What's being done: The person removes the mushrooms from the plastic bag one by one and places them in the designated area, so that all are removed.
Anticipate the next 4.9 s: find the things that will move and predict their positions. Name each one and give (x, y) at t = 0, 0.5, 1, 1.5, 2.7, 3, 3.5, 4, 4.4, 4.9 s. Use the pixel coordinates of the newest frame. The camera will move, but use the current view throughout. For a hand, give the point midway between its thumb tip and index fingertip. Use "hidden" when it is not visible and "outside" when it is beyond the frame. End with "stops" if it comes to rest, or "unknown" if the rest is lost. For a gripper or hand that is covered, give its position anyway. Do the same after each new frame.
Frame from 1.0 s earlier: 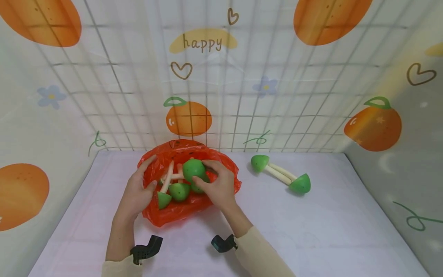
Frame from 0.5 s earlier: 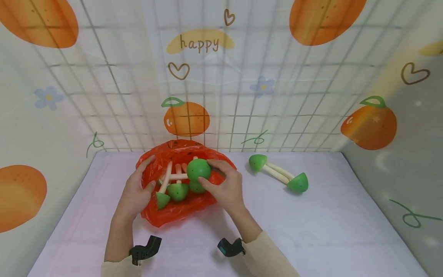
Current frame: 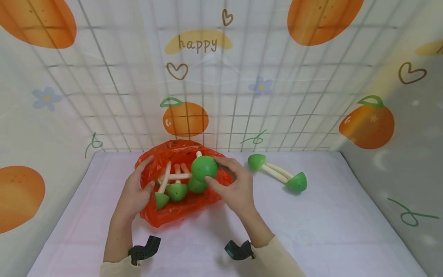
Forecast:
green-capped toy mushroom: (204, 166) (217, 160) (239, 157) (260, 159) (250, 186) (251, 183) (252, 183) (262, 181) (267, 180) (268, 180)
right hand: (224, 167) (239, 162) (260, 159) (278, 162) (281, 181) (279, 184) (280, 186) (289, 182) (294, 182) (299, 182)

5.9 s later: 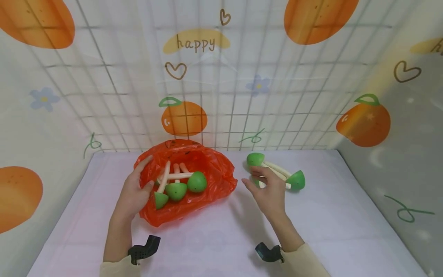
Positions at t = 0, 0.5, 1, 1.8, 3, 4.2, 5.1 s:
green-capped toy mushroom: (196, 181) (196, 181) (196, 181) (195, 180) (198, 179) (208, 170) (234, 165)
right hand: (260, 173) (231, 172) (216, 175) (212, 178) (216, 177) (227, 170) (253, 165)

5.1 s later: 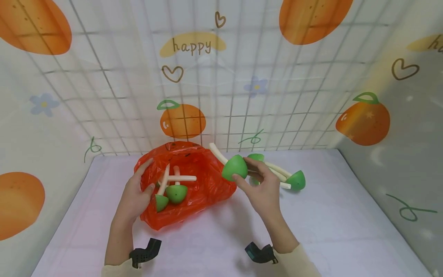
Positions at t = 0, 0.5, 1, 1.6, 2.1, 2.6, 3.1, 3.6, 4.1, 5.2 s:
green-capped toy mushroom: (232, 166) (257, 162) (275, 166) (284, 177) (287, 183) (286, 187) (286, 190) stops
right hand: (251, 166) (275, 161) (293, 166) (302, 176) (304, 183) (303, 188) (303, 191) (303, 191) (304, 191) (294, 185)

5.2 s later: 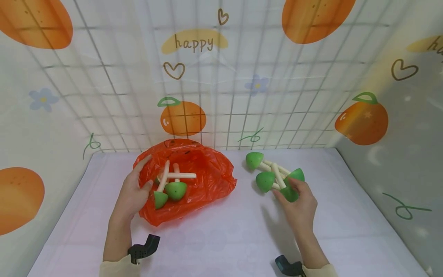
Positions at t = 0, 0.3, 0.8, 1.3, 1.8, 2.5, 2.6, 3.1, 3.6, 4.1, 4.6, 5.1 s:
right hand: (293, 183) (281, 183) (256, 178) (226, 175) (200, 179) (177, 187) (176, 188) (173, 193) (172, 195) (173, 197) (172, 198) (174, 194)

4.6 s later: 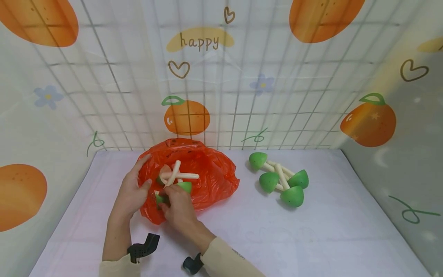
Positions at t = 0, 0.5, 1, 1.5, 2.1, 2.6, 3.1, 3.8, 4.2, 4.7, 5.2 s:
green-capped toy mushroom: (164, 192) (165, 190) (170, 186) (181, 178) (222, 163) (245, 160) (252, 164) (249, 169) (249, 171) (250, 172) (252, 173)
right hand: (175, 197) (177, 193) (183, 188) (196, 180) (234, 167) (255, 162) (262, 165) (259, 169) (259, 171) (261, 172) (265, 168)

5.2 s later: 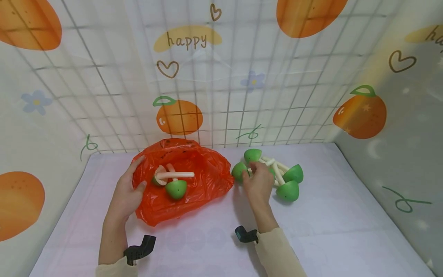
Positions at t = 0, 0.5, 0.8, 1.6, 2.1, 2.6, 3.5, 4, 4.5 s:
green-capped toy mushroom: (165, 175) (165, 175) (165, 175) (165, 175) (165, 175) (163, 179) (167, 172) (172, 171) (182, 165)
right hand: (260, 165) (248, 162) (236, 165) (210, 172) (205, 173) (198, 176) (199, 169) (205, 168) (219, 164)

